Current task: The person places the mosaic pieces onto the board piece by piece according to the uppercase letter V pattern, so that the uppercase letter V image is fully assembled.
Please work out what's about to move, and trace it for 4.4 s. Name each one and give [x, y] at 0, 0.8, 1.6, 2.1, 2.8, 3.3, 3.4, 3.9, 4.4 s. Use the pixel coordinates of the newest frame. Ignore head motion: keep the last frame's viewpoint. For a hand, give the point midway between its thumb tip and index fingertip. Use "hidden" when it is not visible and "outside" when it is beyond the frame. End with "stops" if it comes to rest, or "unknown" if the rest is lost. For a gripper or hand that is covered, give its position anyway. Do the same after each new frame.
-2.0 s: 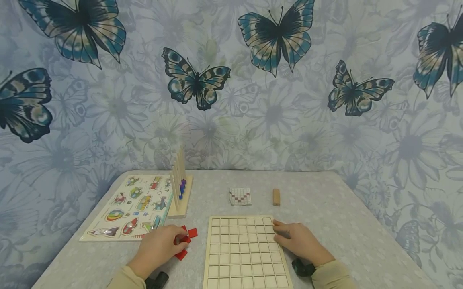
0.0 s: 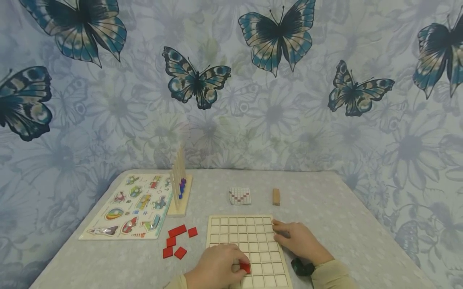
red square mosaic tile: [192, 232] [192, 232] [192, 232] [192, 232] [192, 232] [192, 232] [192, 232] [193, 231] [202, 233]
left hand: [242, 271] [244, 272] [215, 236] [188, 225] [185, 225] [186, 232] [186, 232] [188, 233] [197, 235]

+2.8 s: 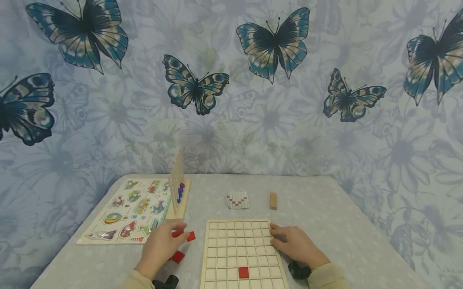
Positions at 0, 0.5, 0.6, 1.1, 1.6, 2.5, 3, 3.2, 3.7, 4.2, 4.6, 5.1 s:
red square mosaic tile: [191, 236] [190, 236] [190, 236] [191, 235] [200, 237] [229, 259] [232, 261] stops
left hand: [183, 229] [184, 235] [185, 235] [186, 237] [195, 238] [224, 260] [226, 264] [227, 264] [227, 264] [227, 263] [224, 257] [193, 233]

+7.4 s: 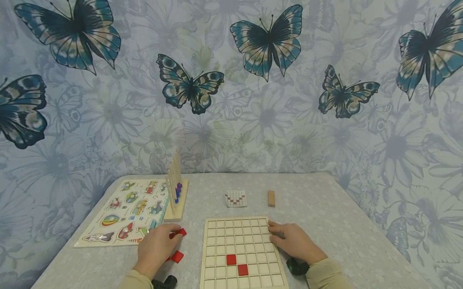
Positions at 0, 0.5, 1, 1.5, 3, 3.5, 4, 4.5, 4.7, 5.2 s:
red square mosaic tile: [182, 232] [192, 232] [205, 239] [218, 250] stops
left hand: [177, 234] [187, 234] [201, 241] [213, 250] [215, 252] [216, 249] [197, 232] [166, 233] [165, 237] [170, 235]

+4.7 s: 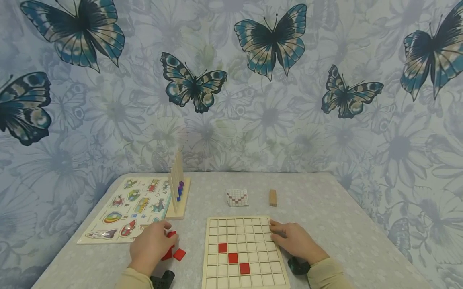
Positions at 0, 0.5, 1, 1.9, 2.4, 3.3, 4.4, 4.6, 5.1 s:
red square mosaic tile: [171, 234] [179, 232] [179, 232] [203, 233] [213, 241] stops
red square mosaic tile: [179, 254] [179, 254] [179, 254] hidden hidden hidden [181, 254] [181, 254] [184, 242]
left hand: [168, 235] [173, 233] [172, 233] [198, 236] [208, 243] [208, 242] [174, 253] [175, 254] [178, 246]

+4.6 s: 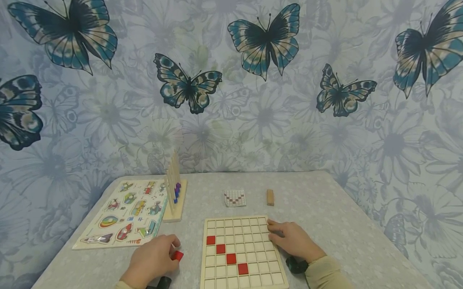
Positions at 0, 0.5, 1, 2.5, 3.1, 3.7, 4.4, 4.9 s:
red square mosaic tile: [178, 256] [181, 244] [182, 244] [239, 249] [250, 255] stops
left hand: [173, 257] [175, 248] [176, 248] [233, 250] [245, 257] [246, 260] [246, 258] [240, 246]

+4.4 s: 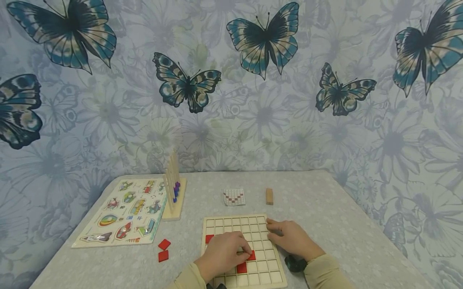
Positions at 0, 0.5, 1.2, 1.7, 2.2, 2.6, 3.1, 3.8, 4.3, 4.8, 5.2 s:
red square mosaic tile: [164, 244] [164, 244] [164, 244] [165, 243] [163, 242] [163, 242] [163, 240] [164, 240] [167, 240] [178, 240] [197, 240]
left hand: [245, 257] [239, 245] [155, 242] [161, 245] [160, 244] [158, 244] [157, 243] [159, 244] [161, 244] [172, 243] [192, 243]

